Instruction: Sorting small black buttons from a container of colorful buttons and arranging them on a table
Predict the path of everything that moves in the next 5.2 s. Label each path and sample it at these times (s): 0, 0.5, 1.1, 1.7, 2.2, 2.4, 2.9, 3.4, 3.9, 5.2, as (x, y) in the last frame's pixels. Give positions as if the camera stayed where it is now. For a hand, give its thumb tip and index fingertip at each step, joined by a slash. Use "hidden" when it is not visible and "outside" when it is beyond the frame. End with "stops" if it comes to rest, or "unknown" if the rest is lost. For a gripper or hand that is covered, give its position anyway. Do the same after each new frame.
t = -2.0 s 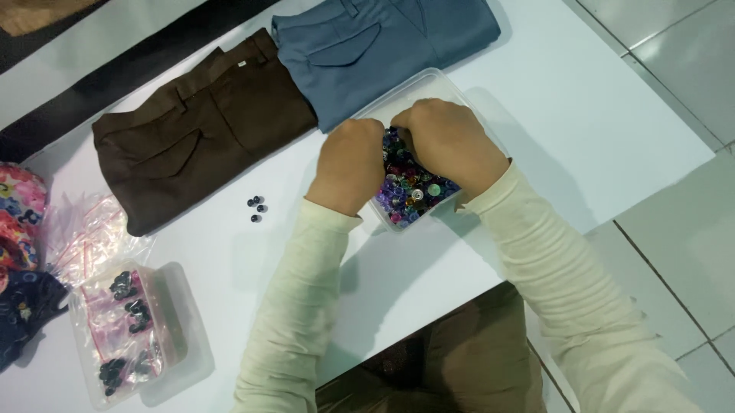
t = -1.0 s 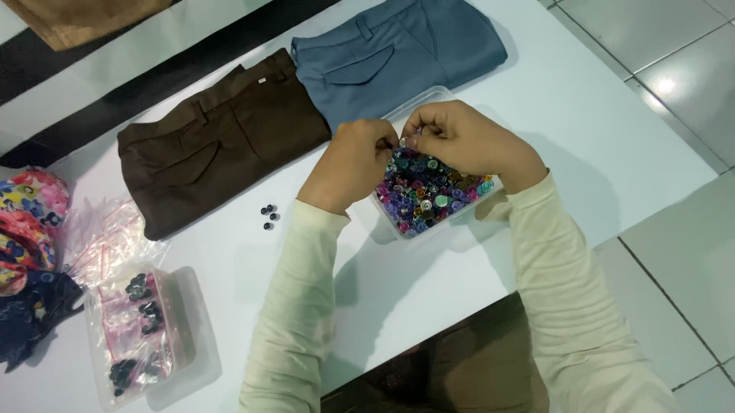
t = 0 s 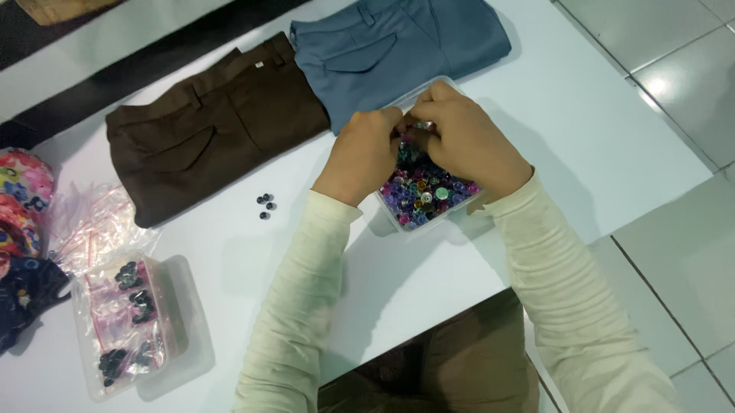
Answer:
small black button: hidden hidden (253, 237) (250, 220) (249, 218) (249, 218) (257, 213) (267, 209) stops
small black button: hidden hidden (309, 210) (270, 212) stops
left hand: (389, 140)/(399, 137) (382, 112)/(383, 110) (258, 242)/(252, 237) (258, 225)/(253, 219) (248, 228)/(241, 219) (249, 230)/(245, 221) (251, 226)/(249, 218) (242, 235)/(227, 217) (261, 237)/(248, 226) (380, 143)/(383, 117)
right hand: (416, 134)/(412, 127) (417, 104)/(408, 100) (296, 226)/(281, 225) (260, 218)/(252, 216) (261, 223)/(253, 215) (262, 223)/(252, 211) (262, 219)/(257, 212) (264, 214)/(254, 193) (291, 228)/(299, 209) (425, 143)/(433, 167)

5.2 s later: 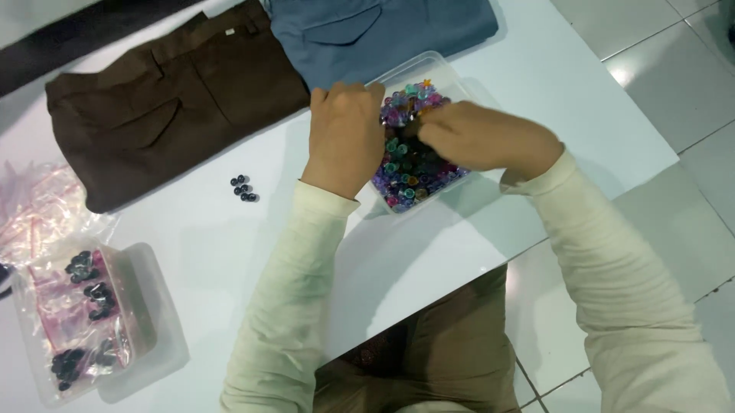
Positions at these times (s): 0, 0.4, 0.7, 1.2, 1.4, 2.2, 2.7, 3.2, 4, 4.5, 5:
left hand: (370, 128)/(374, 100) (380, 133)/(393, 133) (389, 145)/(386, 144) (383, 126)/(395, 126) (393, 125)/(404, 121) (370, 146)/(370, 151) (351, 125)/(364, 122) (349, 118)/(364, 117) (366, 123)/(391, 118) (385, 121)/(395, 131) (377, 102)/(386, 92)
right hand: (423, 129)/(427, 155) (446, 117)/(404, 109) (431, 129)/(421, 123) (433, 125)/(420, 120) (437, 110)/(431, 104) (424, 144)/(409, 122) (438, 126)/(432, 127) (413, 117)/(410, 117) (449, 89)/(424, 81) (446, 86)/(426, 80) (404, 120)/(397, 122)

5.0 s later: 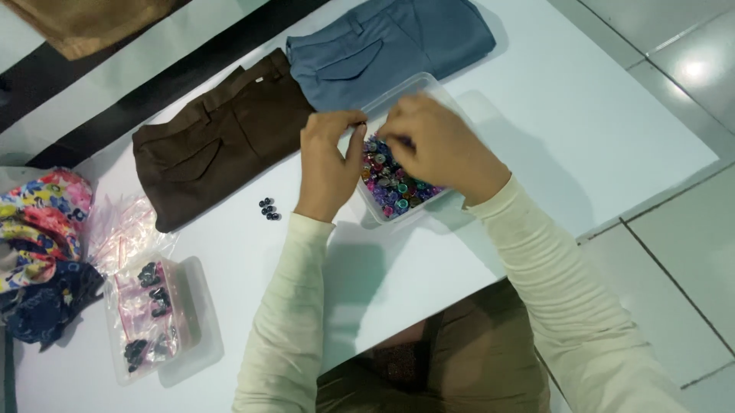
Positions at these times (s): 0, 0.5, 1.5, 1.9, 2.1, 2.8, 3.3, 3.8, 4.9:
left hand: (360, 129)/(367, 119) (353, 152)/(353, 149) (359, 151)/(359, 152) (354, 137)/(358, 132) (359, 148)/(363, 145) (397, 179)/(404, 172) (369, 143)/(373, 134) (366, 139)/(371, 124) (370, 142)/(374, 137)
right hand: (386, 142)/(383, 143) (405, 156)/(397, 157) (397, 158)/(389, 166) (394, 159)/(391, 161) (398, 152)/(395, 158) (430, 117)/(419, 112) (388, 126)/(373, 120) (390, 126)/(374, 120) (398, 150)/(396, 151)

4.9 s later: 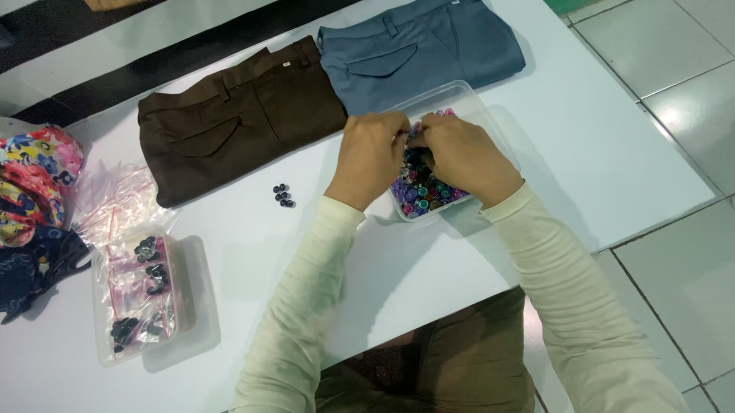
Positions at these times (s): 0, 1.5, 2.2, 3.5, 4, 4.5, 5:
clear container of colorful buttons: (441, 153) (433, 153) (431, 148) stops
left hand: (402, 138)/(407, 133) (390, 160)/(396, 158) (381, 141)/(391, 135) (413, 163)/(422, 171) (388, 145)/(397, 146) (393, 142)/(404, 132) (399, 116)/(404, 109)
right hand: (429, 149)/(424, 150) (446, 140)/(431, 135) (418, 153)/(420, 140) (474, 108)/(447, 89) (440, 142)/(418, 130) (442, 125)/(425, 128) (431, 111)/(423, 104)

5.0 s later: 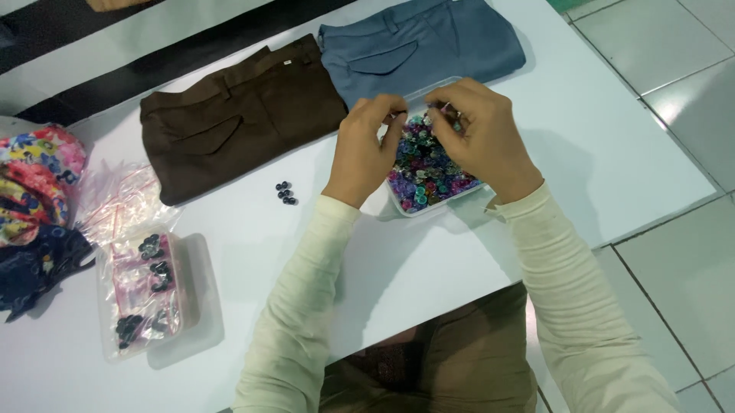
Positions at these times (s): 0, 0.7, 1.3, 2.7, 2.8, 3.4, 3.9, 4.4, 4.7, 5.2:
small dark button: (403, 112) (287, 215) (374, 187) hidden hidden hidden hidden hidden hidden hidden
left hand: (401, 116)/(406, 109) (286, 222)/(284, 214) (377, 192)/(378, 186) (393, 145)/(397, 141) (394, 140)/(396, 137) (419, 151)/(421, 148) (402, 155)/(410, 160) (399, 148)/(405, 147) (404, 134)/(414, 130) (391, 137)/(395, 134)
right hand: (433, 111)/(425, 104) (382, 142)/(381, 132) (456, 147)/(440, 151) (452, 144)/(433, 126) (446, 154)/(430, 135) (487, 150)/(456, 153) (491, 144)/(476, 154) (438, 131)/(429, 122) (442, 133)/(424, 119) (433, 128)/(431, 126)

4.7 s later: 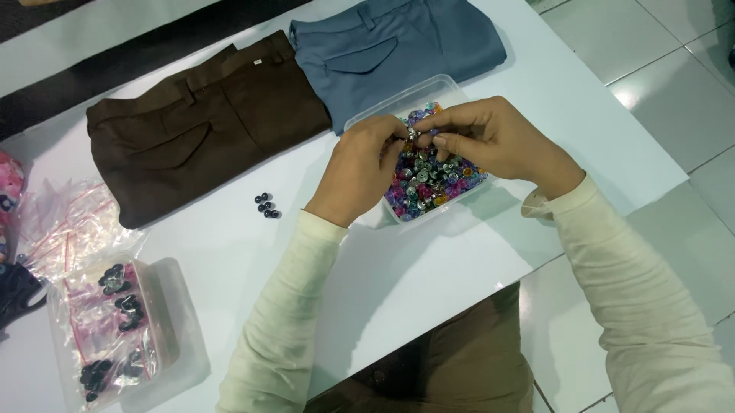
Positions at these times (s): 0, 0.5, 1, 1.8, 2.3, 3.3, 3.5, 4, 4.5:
left hand: (396, 143)/(405, 138) (379, 144)/(383, 141) (379, 148)/(382, 144) (381, 145)/(384, 142) (357, 106)/(365, 101) (388, 173)/(395, 176) (384, 169)/(392, 165) (374, 146)/(382, 141) (365, 131)/(371, 124)
right hand: (436, 141)/(416, 127) (420, 133)/(417, 130) (431, 129)/(435, 132) (440, 146)/(431, 137) (388, 178)/(379, 154) (434, 160)/(418, 160) (450, 145)/(451, 157) (410, 137)/(402, 142) (389, 139)/(393, 145)

